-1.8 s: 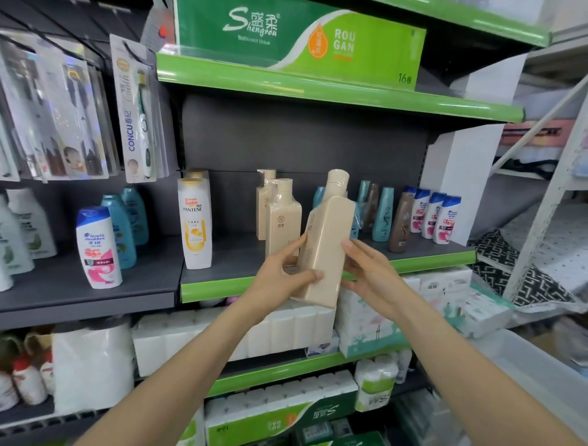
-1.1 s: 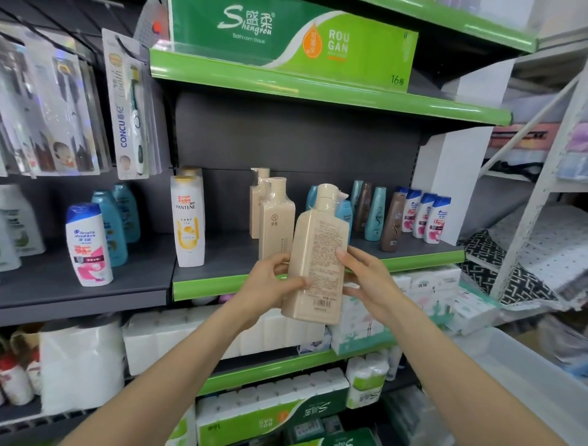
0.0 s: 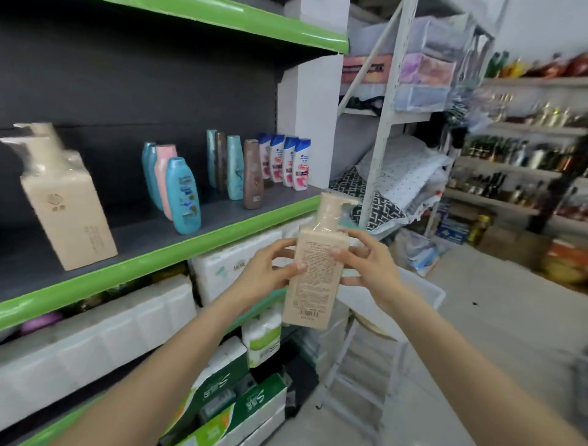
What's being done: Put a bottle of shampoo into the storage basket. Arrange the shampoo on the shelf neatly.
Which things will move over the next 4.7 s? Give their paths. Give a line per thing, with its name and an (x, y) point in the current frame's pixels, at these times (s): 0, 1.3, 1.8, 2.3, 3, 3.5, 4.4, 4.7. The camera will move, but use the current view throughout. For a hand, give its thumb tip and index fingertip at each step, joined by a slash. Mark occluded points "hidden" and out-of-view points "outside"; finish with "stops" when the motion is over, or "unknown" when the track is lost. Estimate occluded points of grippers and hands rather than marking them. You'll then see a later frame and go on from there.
beige pump bottle: (317, 269) (395, 262) (393, 267) (394, 268) (394, 266) (400, 250) hidden hidden
left hand: (305, 262)/(305, 241) (386, 260)/(389, 252) (383, 267)/(388, 260) (389, 270)/(390, 262) (388, 263)/(386, 257) (375, 246)/(375, 248) (141, 207)/(142, 203) (42, 177)/(5, 155)
right hand: (330, 251)/(334, 234) (402, 267)/(400, 256) (396, 273)/(398, 265) (397, 271)/(399, 266) (399, 269)/(406, 266) (392, 255)/(388, 255) (196, 214)/(189, 209) (105, 183)/(107, 166)

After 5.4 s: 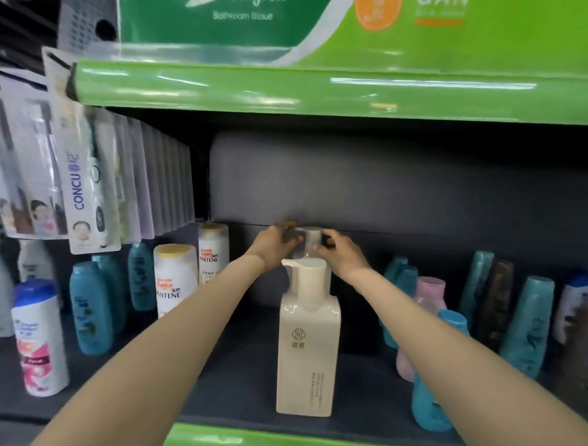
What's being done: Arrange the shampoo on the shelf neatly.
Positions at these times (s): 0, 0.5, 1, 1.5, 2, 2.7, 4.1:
beige pump bottle: (310, 253) (309, 257) (286, 256) (235, 271) (194, 346) outside outside
left hand: (299, 239)/(295, 225) (295, 241)/(297, 226) (285, 248)/(275, 216) (234, 245)/(219, 208) (181, 298)/(178, 250) outside outside/(52, 433)
right hand: (312, 243)/(320, 229) (305, 239)/(312, 232) (284, 206)/(291, 196) (234, 188)/(244, 184) (199, 300)/(216, 249) outside/(295, 393) (83, 445)/(97, 406)

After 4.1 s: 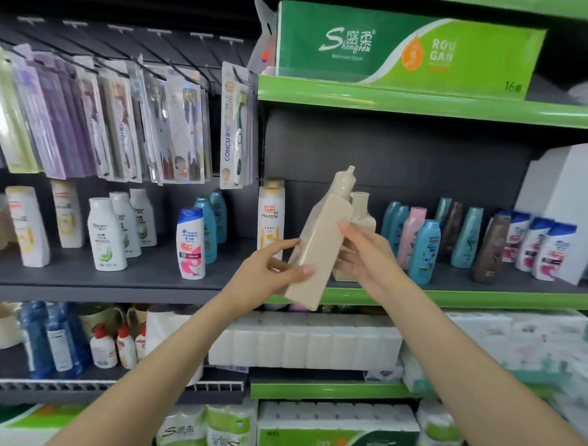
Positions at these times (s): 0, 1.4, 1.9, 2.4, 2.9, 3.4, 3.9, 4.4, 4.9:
beige pump bottle: (320, 244) (306, 256) (310, 225) (325, 179) (338, 185) (335, 202) (335, 211) stops
left hand: (311, 268)/(301, 236) (325, 269)/(296, 212) (318, 233)/(313, 195) (333, 175)/(316, 146) (338, 188)/(330, 162) (328, 194)/(324, 184) (324, 202)/(325, 195) (327, 203)/(325, 196) (324, 189)/(318, 185)
right hand: (337, 223)/(327, 220) (314, 236)/(316, 226) (318, 204)/(319, 196) (332, 160)/(336, 154) (344, 158)/(341, 148) (334, 178)/(336, 172) (333, 188)/(331, 179) (336, 188)/(332, 179) (338, 179)/(339, 171)

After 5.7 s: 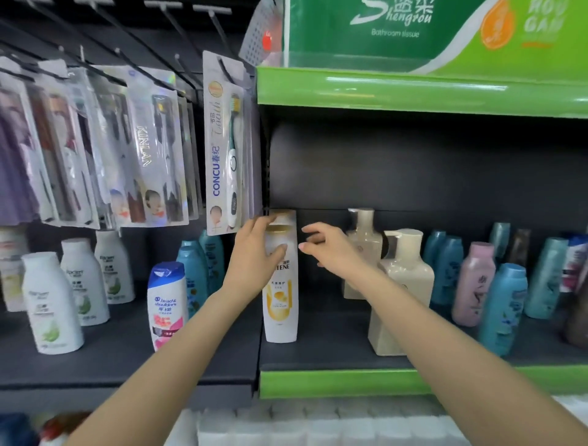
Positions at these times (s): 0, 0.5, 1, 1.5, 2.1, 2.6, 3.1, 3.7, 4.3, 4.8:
white Pantene shampoo bottle: (280, 285) (281, 284) (292, 291) (290, 301) (280, 301) (282, 300) (279, 292) (284, 289) (283, 283) (276, 290)
left hand: (283, 244)/(275, 215) (280, 273)/(266, 221) (302, 307)/(285, 241) (277, 343)/(278, 268) (248, 347)/(242, 307) (234, 327)/(237, 304) (214, 309)/(229, 310) (254, 342)/(254, 296) (290, 298)/(273, 232) (284, 291)/(264, 227)
right hand: (297, 243)/(297, 229) (280, 253)/(283, 241) (299, 246)/(307, 245) (307, 262)/(316, 255) (318, 275)/(316, 264) (309, 268)/(314, 273) (310, 262)/(309, 262) (290, 264)/(296, 267) (278, 269)/(282, 238) (285, 266)/(279, 245)

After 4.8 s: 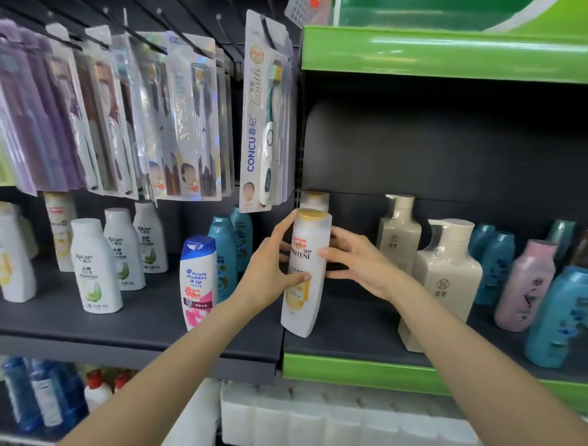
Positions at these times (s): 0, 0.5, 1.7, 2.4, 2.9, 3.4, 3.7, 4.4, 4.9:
white Pantene shampoo bottle: (314, 201) (314, 201) (314, 201) (339, 245) (370, 273) (390, 296) (403, 290) (401, 297) (398, 287)
left hand: (313, 275)/(297, 207) (317, 278)/(298, 214) (318, 226)/(320, 209) (318, 224)/(319, 208) (319, 225)/(322, 205) (384, 277)/(378, 233) (379, 314)/(364, 266) (358, 321)/(351, 261) (354, 321)/(349, 274)
right hand: (316, 250)/(311, 227) (319, 244)/(316, 220) (317, 202)/(327, 184) (333, 208)/(345, 200) (368, 209)/(387, 198) (402, 201)/(397, 207) (437, 201)/(432, 220) (412, 247)/(409, 254) (419, 234)/(406, 228)

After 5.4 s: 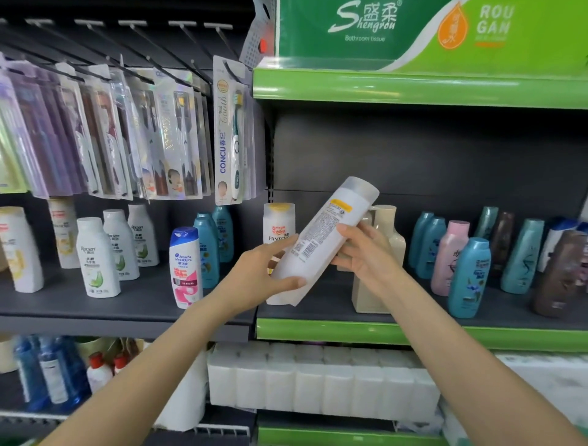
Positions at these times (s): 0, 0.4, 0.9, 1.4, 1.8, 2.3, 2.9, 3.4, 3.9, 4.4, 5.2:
white Pantene shampoo bottle: (323, 241) (328, 234) (322, 241) (354, 256) (352, 252) (331, 228) (305, 221) (288, 200) (282, 198) stops
left hand: (306, 278)/(299, 229) (309, 279)/(297, 226) (324, 265)/(312, 220) (333, 231)/(340, 206) (345, 210)/(340, 196) (324, 196)/(318, 178) (279, 219)/(284, 203) (278, 219)/(282, 204) (278, 220)/(281, 204) (278, 219)/(282, 204) (237, 234)/(238, 229)
right hand: (335, 229)/(331, 218) (338, 226)/(335, 209) (335, 216)/(337, 204) (338, 232)/(349, 207) (336, 231)/(340, 205) (326, 207)/(337, 189) (300, 203)/(314, 192) (283, 213)/(293, 203) (282, 200)/(289, 188) (282, 198)/(289, 185) (274, 218)/(266, 214)

